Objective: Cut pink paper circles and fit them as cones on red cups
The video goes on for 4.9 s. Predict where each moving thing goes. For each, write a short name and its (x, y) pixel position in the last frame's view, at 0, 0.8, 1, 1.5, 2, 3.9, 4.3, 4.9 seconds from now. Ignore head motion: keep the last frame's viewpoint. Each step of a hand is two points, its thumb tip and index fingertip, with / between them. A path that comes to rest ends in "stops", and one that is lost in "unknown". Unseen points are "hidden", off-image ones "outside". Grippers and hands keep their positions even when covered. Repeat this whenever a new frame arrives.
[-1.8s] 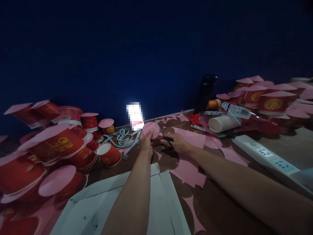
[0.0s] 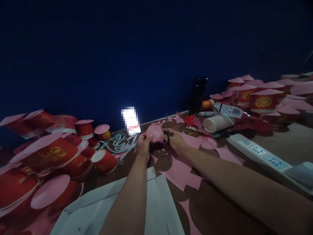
small red cup with pink paper cone top: (155, 134) (154, 136) (153, 136) (154, 132) (147, 131) stops
black-handled scissors: (167, 132) (167, 133) (164, 133) (167, 132) (162, 137) (159, 139) stops
right hand: (161, 136)/(162, 131) (160, 136)/(161, 131) (159, 138)/(160, 133) (160, 134)/(160, 132) (157, 138)/(155, 134) (155, 141)/(155, 139) stops

